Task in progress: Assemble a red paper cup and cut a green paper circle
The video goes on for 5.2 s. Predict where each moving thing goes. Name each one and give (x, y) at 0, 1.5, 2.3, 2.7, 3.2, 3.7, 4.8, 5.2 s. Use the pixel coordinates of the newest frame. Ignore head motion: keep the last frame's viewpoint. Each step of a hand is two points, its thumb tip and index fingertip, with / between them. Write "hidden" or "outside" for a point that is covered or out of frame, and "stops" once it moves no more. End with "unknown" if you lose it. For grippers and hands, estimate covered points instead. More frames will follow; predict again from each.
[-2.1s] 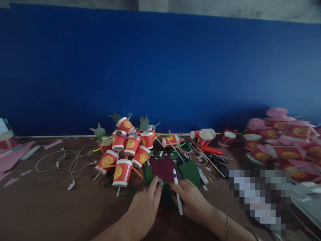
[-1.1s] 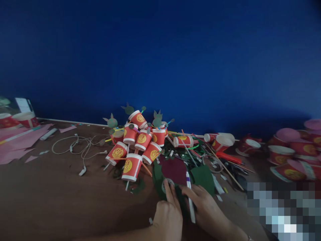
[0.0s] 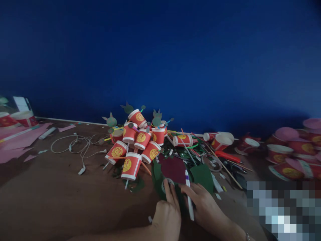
white marker with purple tip: (190, 195) (179, 180) (179, 182) (179, 183) (178, 183) (183, 183) (155, 171) (155, 170)
left hand: (165, 205)/(172, 187) (163, 204)/(169, 185) (171, 213)/(175, 192) (167, 209)/(172, 190) (168, 208)/(171, 190) (167, 208)/(172, 189) (171, 209)/(175, 192) (168, 210)/(175, 192)
right hand: (188, 197)/(180, 195) (178, 188)/(173, 181) (176, 191)/(171, 183) (176, 191)/(171, 183) (177, 191)/(171, 184) (182, 193)/(175, 181) (149, 175)/(157, 182) (149, 173)/(157, 179)

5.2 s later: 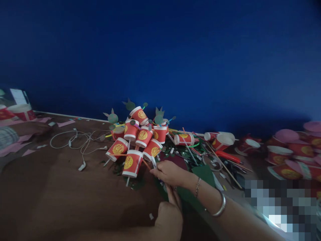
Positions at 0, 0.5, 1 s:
white marker with purple tip: (156, 168) (160, 165) (166, 163)
right hand: (151, 171)/(158, 177) (155, 166)/(160, 173) (162, 162)/(163, 170)

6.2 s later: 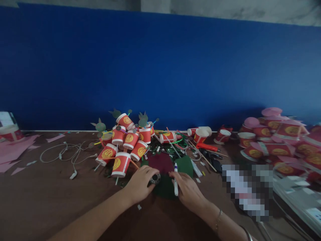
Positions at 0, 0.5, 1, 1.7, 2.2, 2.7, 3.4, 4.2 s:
white marker with purple tip: (176, 180) (176, 172) (180, 167) (172, 167) (172, 169) (173, 169) (178, 185) (178, 185)
black thread spool with gray end: (155, 178) (159, 177) (160, 177) (160, 177) (159, 179) (159, 179) (149, 167) (150, 170)
left hand: (153, 184)/(160, 174) (158, 184)/(158, 164) (160, 185)/(159, 169) (161, 183)/(161, 169) (160, 186)/(161, 172) (160, 186)/(161, 172) (149, 171)/(151, 161) (151, 174)/(153, 165)
right hand: (176, 181)/(169, 177) (172, 171)/(168, 169) (175, 163)/(170, 161) (167, 164)/(169, 173) (166, 166)/(169, 174) (168, 165)/(169, 174) (175, 186)/(171, 186) (176, 186)/(170, 185)

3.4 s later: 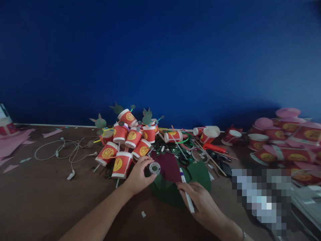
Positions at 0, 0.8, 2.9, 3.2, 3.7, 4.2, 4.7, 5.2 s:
white marker with purple tip: (187, 191) (186, 191) (185, 177) (170, 162) (165, 164) (163, 162) (156, 159) (150, 160)
right hand: (183, 192)/(178, 192) (183, 192)/(177, 190) (180, 179)/(173, 169) (165, 159)/(166, 166) (160, 161)/(162, 167) (158, 159)/(161, 166) (154, 158)/(157, 164) (150, 161)/(153, 165)

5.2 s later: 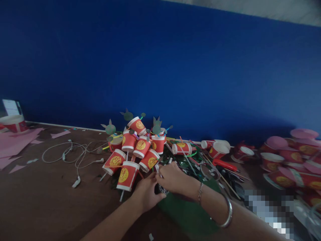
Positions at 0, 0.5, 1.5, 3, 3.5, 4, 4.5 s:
white marker with purple tip: (159, 173) (160, 178) (175, 180) (186, 174) (186, 175) stops
black thread spool with gray end: (161, 189) (158, 189) (163, 188) (165, 194) (166, 197) (167, 199) (168, 202)
left hand: (164, 196)/(165, 179) (164, 194)/(166, 181) (164, 196)/(164, 181) (164, 202)/(164, 188) (167, 205)/(164, 190) (166, 209)/(164, 192) (168, 213)/(164, 194)
right hand: (159, 175)/(161, 179) (160, 181)/(159, 182) (170, 179)/(169, 184) (181, 169)/(178, 173) (181, 169)/(178, 174) (180, 170)/(178, 174) (182, 174)/(179, 176)

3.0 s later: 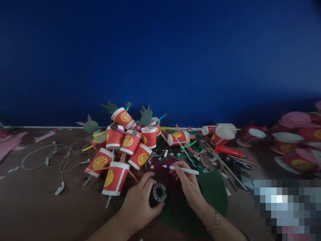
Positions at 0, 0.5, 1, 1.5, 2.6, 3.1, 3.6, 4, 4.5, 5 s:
white marker with purple tip: (182, 169) (181, 170) (182, 170) (184, 171) (177, 187) (172, 187) (166, 180) (160, 183) (157, 188) (167, 211)
black thread spool with gray end: (159, 193) (160, 195) (161, 197) (162, 200) (160, 194) (159, 194) (160, 194) (160, 195) (155, 197) (158, 194)
left hand: (158, 202)/(157, 185) (160, 205)/(158, 188) (160, 208)/(158, 190) (163, 212)/(159, 191) (163, 206)/(159, 188) (164, 207)/(158, 186) (164, 208)/(159, 185) (165, 208)/(160, 183) (162, 204)/(160, 187) (162, 205)/(158, 190)
right hand: (175, 164)/(173, 168) (175, 165)/(173, 169) (175, 165)/(173, 169) (177, 169)/(175, 170) (167, 184)/(171, 194) (163, 185)/(167, 193) (161, 183)/(164, 188) (158, 186)/(161, 191) (156, 191)/(156, 189) (164, 204)/(162, 207)

